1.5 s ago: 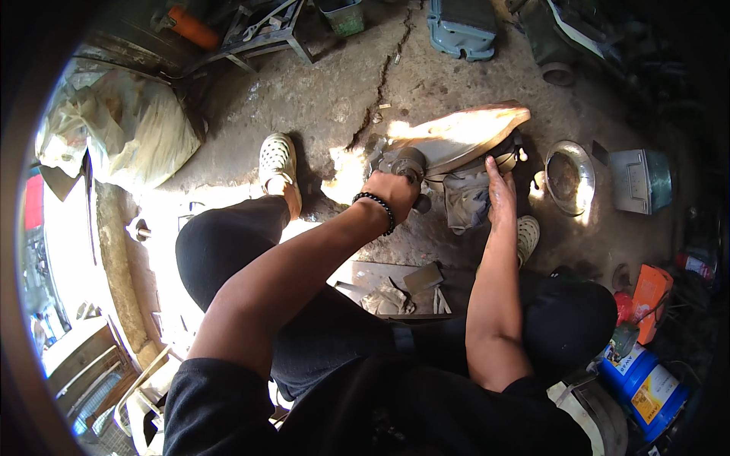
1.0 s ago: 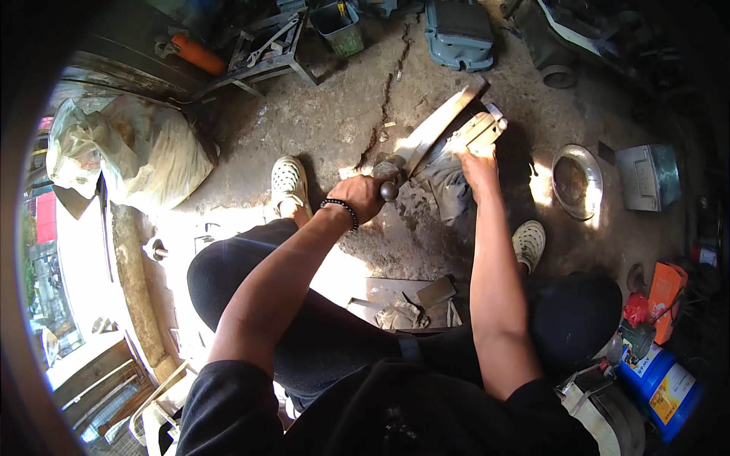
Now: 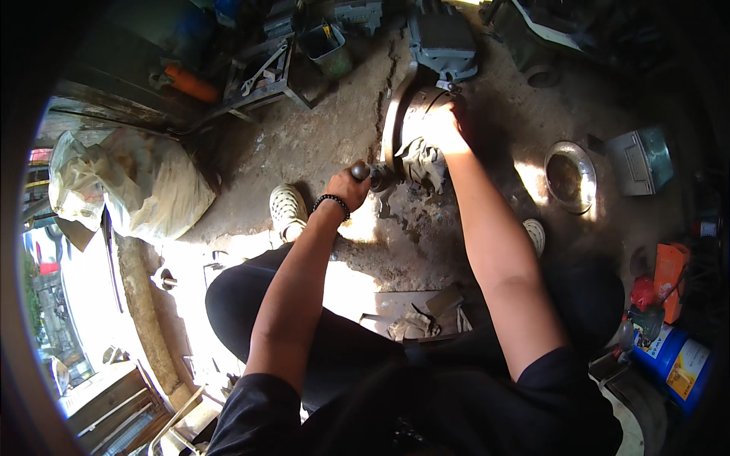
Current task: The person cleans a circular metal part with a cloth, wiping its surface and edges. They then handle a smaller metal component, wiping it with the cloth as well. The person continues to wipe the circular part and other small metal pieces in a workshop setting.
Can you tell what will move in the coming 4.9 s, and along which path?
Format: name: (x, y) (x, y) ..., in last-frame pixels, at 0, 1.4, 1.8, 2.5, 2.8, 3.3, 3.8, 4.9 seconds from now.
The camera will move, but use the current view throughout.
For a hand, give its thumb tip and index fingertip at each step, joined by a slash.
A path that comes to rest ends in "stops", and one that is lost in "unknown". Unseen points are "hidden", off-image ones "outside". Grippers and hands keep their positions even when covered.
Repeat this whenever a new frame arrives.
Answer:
round slotted metal rotary table: (417, 116) (400, 134) (405, 169) (415, 179) (410, 182) (402, 186) (393, 187) (415, 180)
grey wiping cloth: (421, 162) (479, 227) (479, 217) (502, 211) (495, 207) (497, 208) (487, 206) (513, 209)
left hand: (370, 178)/(358, 164) (401, 197)/(392, 204) (424, 231)/(420, 236) (439, 244)/(434, 251) (437, 249)/(435, 255) (428, 252)/(430, 258) (421, 255)/(425, 261) (432, 272)/(426, 266)
right hand: (414, 111)/(432, 100) (487, 196)/(488, 201) (506, 191)/(494, 198) (528, 205)/(519, 210) (521, 201)/(514, 209) (524, 201)/(514, 206) (514, 198)/(505, 198) (524, 198)/(526, 197)

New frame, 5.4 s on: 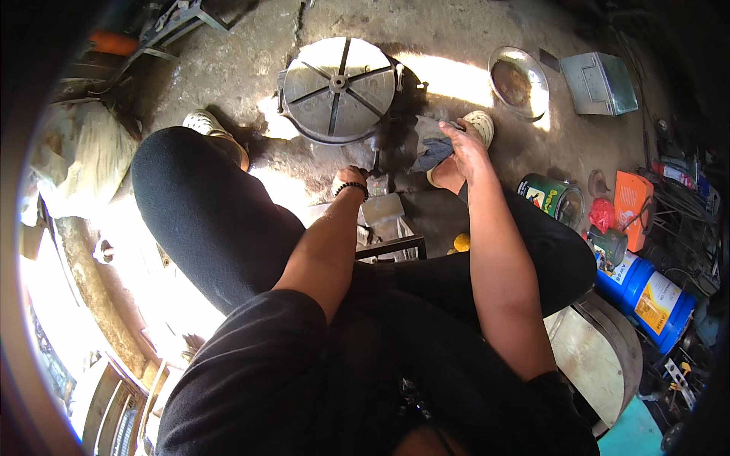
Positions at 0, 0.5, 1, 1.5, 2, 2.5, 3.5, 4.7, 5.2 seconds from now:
grey wiping cloth: (435, 144) (423, 158) (451, 153) (405, 122) (394, 161) (384, 138) (394, 148) (425, 108) (400, 90)
left hand: (367, 174)/(357, 176) (370, 172)/(359, 169) (358, 74)/(350, 59) (286, 72)/(290, 43) (273, 97)/(282, 64) (283, 99)/(290, 66) (282, 99)/(290, 68) (234, 90)/(245, 57) (251, 92)/(257, 70)
right hand: (439, 124)/(455, 121) (416, 147)/(440, 135) (422, 143)/(422, 147) (403, 120)/(407, 116) (401, 159)/(399, 149) (382, 144)/(382, 127) (397, 147)/(393, 137) (429, 106)/(426, 101) (404, 101)/(397, 93)

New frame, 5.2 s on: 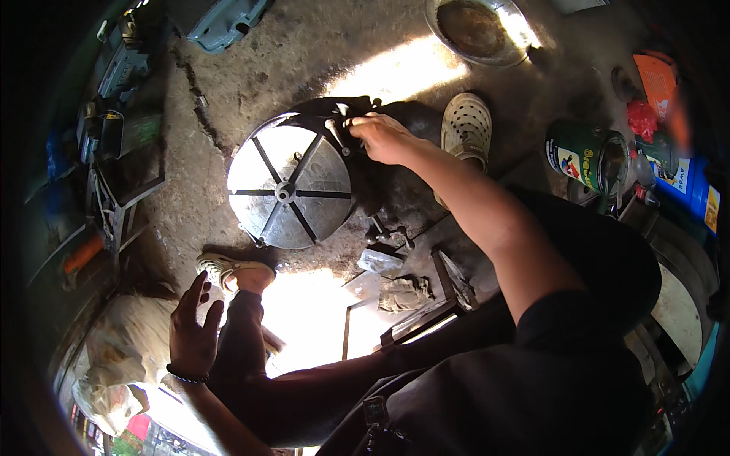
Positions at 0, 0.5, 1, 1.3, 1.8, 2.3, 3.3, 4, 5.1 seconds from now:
grey wiping cloth: (352, 129) (350, 126) (296, 113) (334, 123) (300, 117) (364, 130) (269, 120) (278, 90) (243, 156)
left hand: (218, 304)/(205, 273) (227, 295)/(211, 261) (227, 304)/(212, 271) (228, 308)/(213, 274) (233, 308)/(216, 272) (234, 310)/(215, 274) (230, 331)/(201, 287) (172, 361)/(142, 329) (177, 386)/(153, 373)
right hand: (364, 139)/(352, 134) (370, 133)/(362, 128) (311, 117)/(293, 114) (338, 125)/(327, 127) (301, 116)/(294, 105) (365, 125)/(364, 120) (273, 129)/(283, 123) (265, 92)/(276, 88) (239, 142)/(246, 129)

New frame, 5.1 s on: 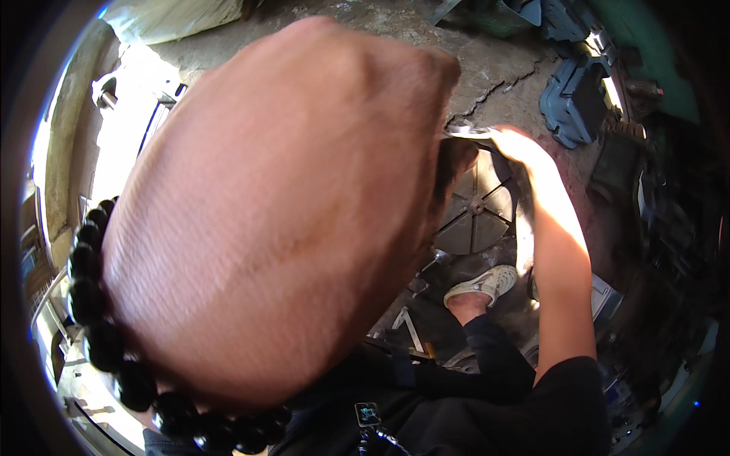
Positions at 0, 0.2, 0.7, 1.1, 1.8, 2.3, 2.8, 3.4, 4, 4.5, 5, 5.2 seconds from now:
grey wiping cloth: (470, 132) (451, 138) (406, 153) (394, 160) (402, 226) (431, 254) (436, 255) (476, 257) (469, 257) (446, 245) stops
left hand: (411, 161)/(429, 62) (401, 156)/(414, 57) (390, 171)/(400, 76) (401, 152)/(402, 63) (422, 204)/(426, 98) (426, 155)/(458, 88) (510, 165)/(512, 109) (533, 178)/(535, 138) (519, 170)/(521, 131) (516, 173)/(525, 139) (526, 196)/(530, 156) (530, 201)/(534, 162)
right hand: (495, 141)/(494, 139) (428, 141)/(429, 143) (385, 172)/(398, 159) (394, 188)/(405, 169) (414, 247)/(414, 227) (445, 266)/(446, 252) (431, 272)/(430, 254) (482, 271)/(489, 261) (470, 266)/(474, 259) (441, 250)/(450, 242) (440, 246)/(457, 236) (438, 245)/(455, 235)

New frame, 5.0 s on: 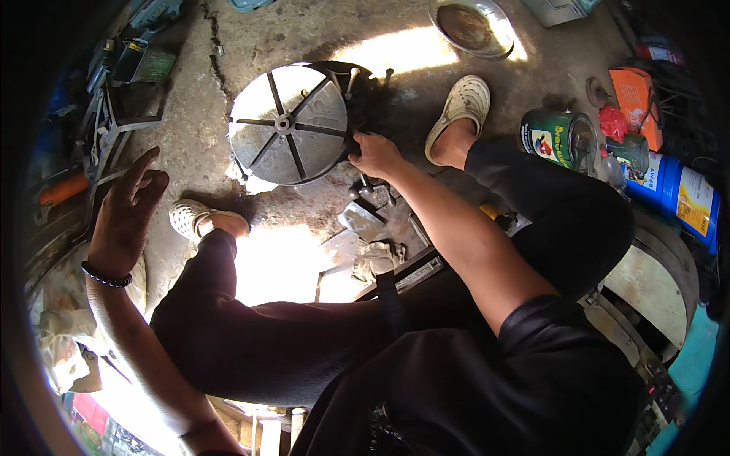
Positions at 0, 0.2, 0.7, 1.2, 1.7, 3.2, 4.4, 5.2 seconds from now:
grey wiping cloth: (355, 146) (356, 147) (354, 143) (354, 159) (358, 155) (376, 140) (384, 91) (369, 97)
left hand: (162, 177)/(156, 151) (164, 172)/(160, 145) (167, 172)/(163, 144) (172, 174)/(169, 144) (173, 175)/(171, 145) (170, 184)/(167, 152) (171, 190)/(170, 154) (165, 197)/(159, 163)
right hand: (352, 158)/(356, 132) (351, 160)/(355, 133) (351, 156)/(352, 134) (349, 139)/(357, 124) (355, 135)/(358, 122) (387, 109)/(395, 116) (394, 100)/(389, 95) (381, 101)/(375, 95)

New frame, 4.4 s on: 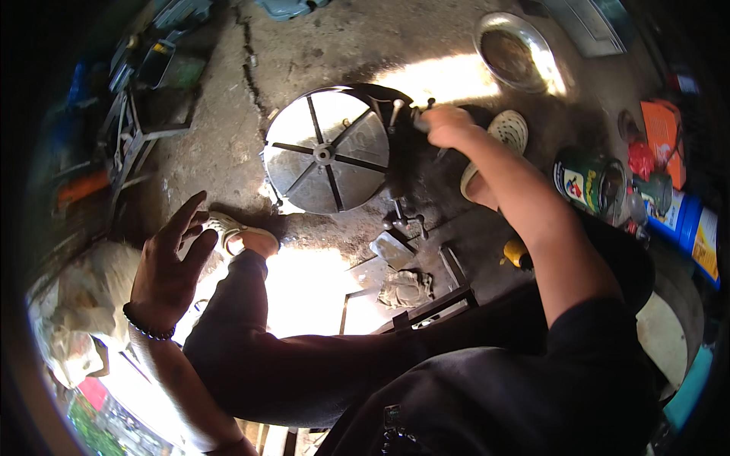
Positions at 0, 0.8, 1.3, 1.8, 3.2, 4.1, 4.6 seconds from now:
grey wiping cloth: (422, 121) (407, 126) (407, 119) (404, 126) (406, 158) (454, 106) (677, 324)
left hand: (209, 236)/(203, 194) (201, 242)/(192, 201) (200, 238)/(193, 200) (197, 234)/(192, 195) (199, 235)/(197, 199) (270, 192)/(249, 149) (307, 163)/(293, 126)
right hand: (432, 132)/(427, 125) (419, 132)/(413, 124) (421, 125)/(415, 122) (414, 145)/(405, 132) (412, 164)/(409, 152) (446, 113)/(450, 103) (688, 344)/(702, 313)

